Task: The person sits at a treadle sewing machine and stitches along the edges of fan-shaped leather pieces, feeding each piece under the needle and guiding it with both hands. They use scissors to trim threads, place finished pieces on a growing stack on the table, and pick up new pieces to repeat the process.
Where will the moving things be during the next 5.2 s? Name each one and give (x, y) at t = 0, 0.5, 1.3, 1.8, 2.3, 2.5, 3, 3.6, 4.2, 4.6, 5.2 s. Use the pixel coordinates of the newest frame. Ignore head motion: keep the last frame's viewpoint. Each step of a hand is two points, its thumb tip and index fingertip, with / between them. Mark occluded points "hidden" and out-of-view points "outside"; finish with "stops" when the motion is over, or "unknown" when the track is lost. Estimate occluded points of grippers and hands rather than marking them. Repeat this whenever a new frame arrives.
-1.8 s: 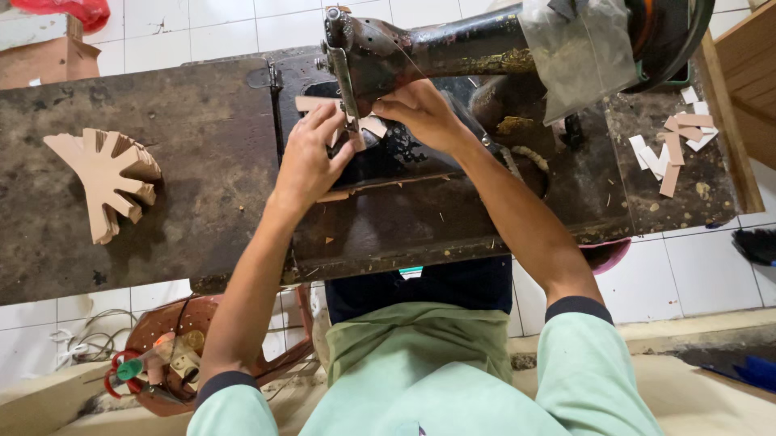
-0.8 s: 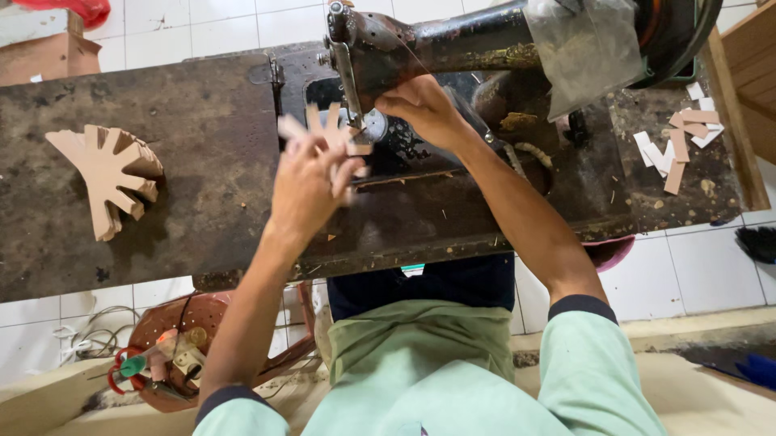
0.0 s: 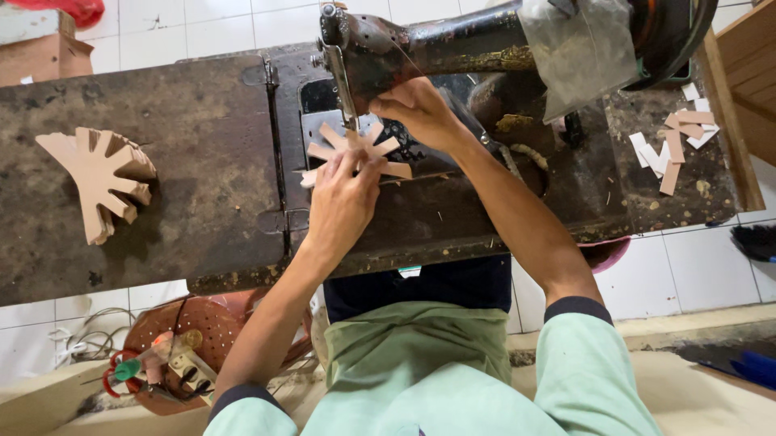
tan fan-shaped leather piece: (354, 157) (341, 139) (352, 117) (355, 114) (348, 156) (361, 153) (361, 148) (339, 128) (350, 122) (349, 118) (331, 148)
left hand: (374, 181)/(381, 160) (380, 170)/(364, 162) (354, 138)/(349, 109) (352, 135)/(350, 111) (374, 180)/(355, 161) (384, 180)/(362, 156) (357, 177)/(358, 155) (316, 135)/(313, 125) (360, 140)/(352, 111) (351, 136)/(351, 114) (368, 180)/(345, 155)
right hand: (372, 107)/(369, 104) (372, 106)/(368, 104) (373, 104)/(362, 91) (375, 105)/(364, 83) (375, 105)/(368, 97) (373, 105)/(366, 96) (372, 104)/(375, 109) (374, 104)/(366, 101) (370, 105)/(361, 95) (367, 107)/(357, 87) (370, 105)/(367, 108)

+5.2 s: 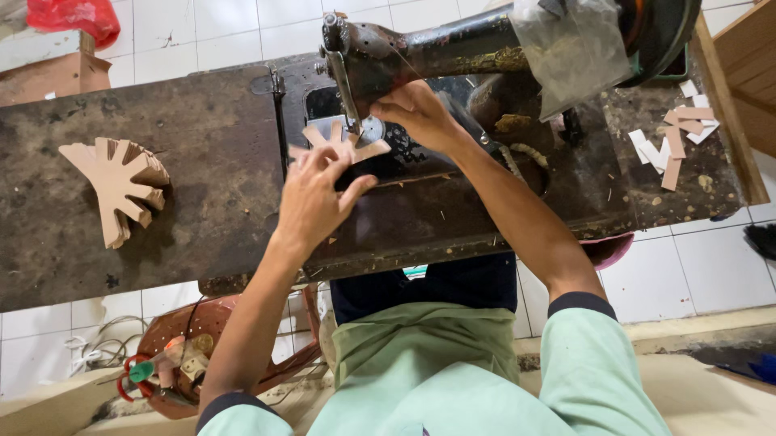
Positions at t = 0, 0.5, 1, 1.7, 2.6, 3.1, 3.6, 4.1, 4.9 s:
tan fan-shaped leather piece: (336, 153) (341, 156) (349, 155) (352, 147) (349, 120) (367, 115) (379, 104) (362, 90) (379, 110)
tan fan-shaped leather piece: (110, 182) (110, 182) (110, 182) (110, 182) (110, 182) (110, 182) (110, 182) (118, 169) (372, 180)
left hand: (373, 182)/(349, 159) (363, 179)/(347, 156) (351, 173)/(346, 158) (360, 177)/(356, 157) (355, 147)/(344, 114) (355, 144)/(356, 117) (348, 141)/(338, 111) (145, 165)/(103, 165) (372, 182)/(361, 154)
right hand: (374, 110)/(371, 113) (374, 110)/(368, 102) (374, 110)/(369, 105) (374, 109)/(367, 104) (373, 111)/(362, 98) (405, 113)/(397, 99) outside (429, 159)/(433, 131) (380, 98)/(376, 81)

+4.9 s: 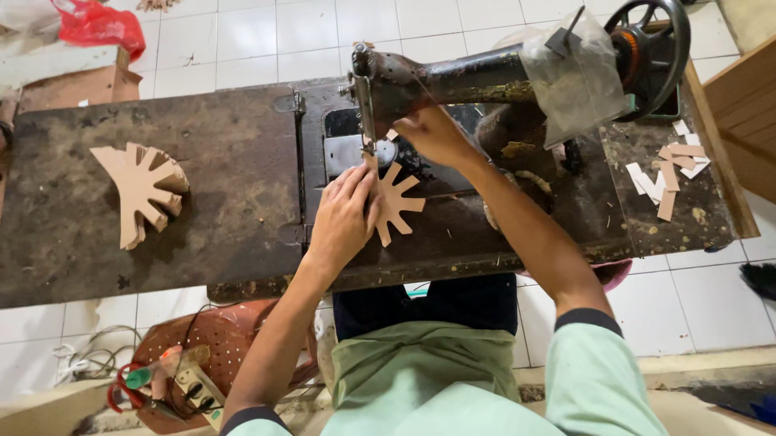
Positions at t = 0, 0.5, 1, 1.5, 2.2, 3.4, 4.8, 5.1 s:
tan fan-shaped leather piece: (390, 133) (404, 135) (415, 123) (415, 123) (410, 116) hidden hidden hidden
tan fan-shaped leather piece: (382, 197) (384, 193) (380, 191) (380, 180) (382, 176) (380, 178) (360, 139) (360, 133)
scissors with wrapped handles: (489, 167) (489, 167) (489, 167) (492, 166) (430, 159) hidden (498, 169) (498, 169)
left hand: (380, 200)/(371, 173) (378, 193)/(370, 163) (375, 190)/(368, 164) (372, 186)/(360, 159) (361, 119)/(360, 118) (392, 201)/(399, 173) (371, 162)/(359, 140) (368, 160)/(361, 139)
right hand: (391, 122)/(389, 107) (387, 114)/(391, 61) (425, 159)/(426, 122) (502, 206)/(514, 166) (425, 184)/(445, 152) (402, 127)/(395, 121) (391, 133)/(387, 133) (391, 134)/(387, 133)

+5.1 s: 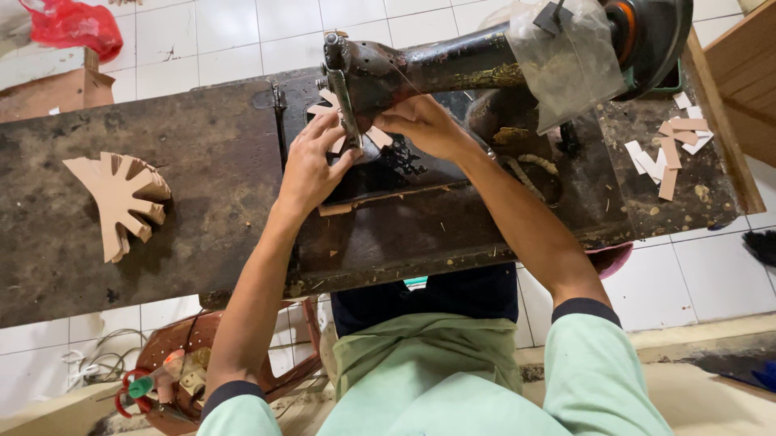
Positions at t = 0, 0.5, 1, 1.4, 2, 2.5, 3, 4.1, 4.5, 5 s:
tan fan-shaped leather piece: (347, 125) (325, 159) (372, 178) (369, 170) (364, 161) (344, 152) (348, 128) (336, 164) (361, 175) (361, 168)
left hand: (357, 152)/(349, 130) (366, 182)/(342, 164) (385, 197)/(371, 183) (382, 200)/(390, 170) (387, 190)/(385, 167) (355, 185)/(347, 167) (354, 153)/(343, 126) (371, 193)/(350, 173) (382, 193)/(369, 171) (382, 194)/(385, 171)
right hand: (379, 124)/(375, 123) (380, 123)/(399, 139) (381, 125)/(392, 134) (382, 127)/(392, 132) (376, 125)/(371, 124) (376, 126)/(369, 120) (375, 124)/(366, 114) (379, 125)/(374, 119) stops

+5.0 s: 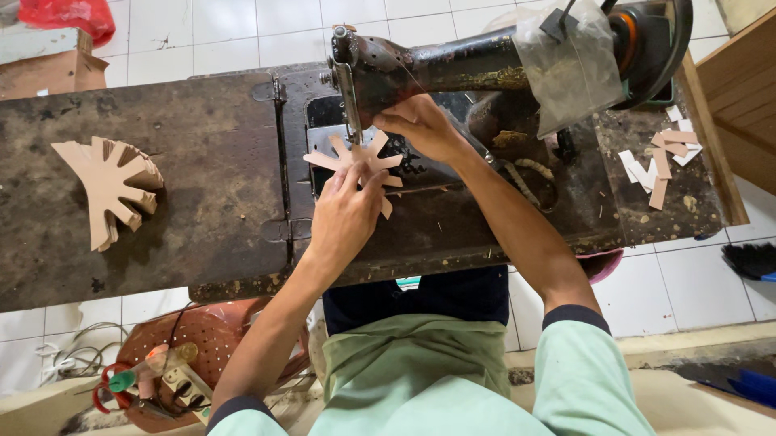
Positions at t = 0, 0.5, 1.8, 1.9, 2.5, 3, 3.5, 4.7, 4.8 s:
tan fan-shaped leather piece: (359, 166) (345, 143) (320, 138) (325, 158) (359, 171) (350, 161) (340, 135) (315, 128) (323, 155)
left hand: (379, 192)/(383, 170) (355, 182)/(346, 163) (353, 171)/(334, 152) (359, 184)/(342, 168) (370, 193)/(381, 168) (379, 187)/(378, 170) (338, 167)/(332, 142) (356, 166)/(337, 146) (362, 182)/(339, 165)

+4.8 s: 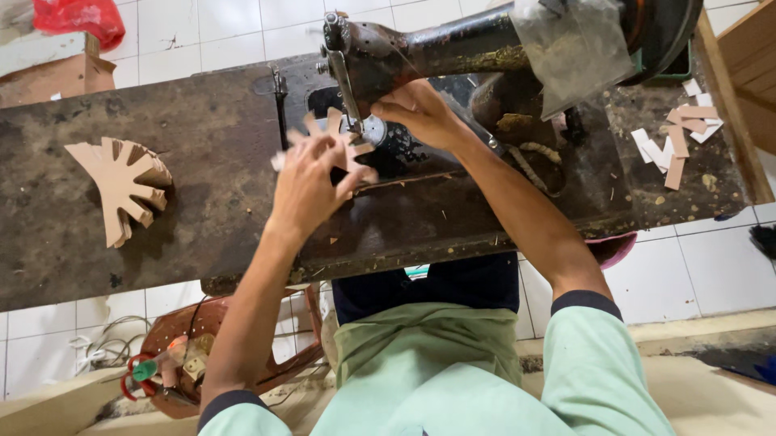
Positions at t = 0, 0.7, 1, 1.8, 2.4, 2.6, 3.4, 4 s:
tan fan-shaped leather piece: (327, 147) (368, 154) (367, 148) (349, 118) (357, 122) (355, 120) (362, 162) (351, 144)
left hand: (367, 172)/(344, 156) (368, 183)/(368, 158) (362, 181)/(365, 156) (355, 137)/(346, 111) (361, 139)/(357, 120) (356, 138)/(352, 119) (375, 180)/(367, 157) (358, 176)/(355, 158)

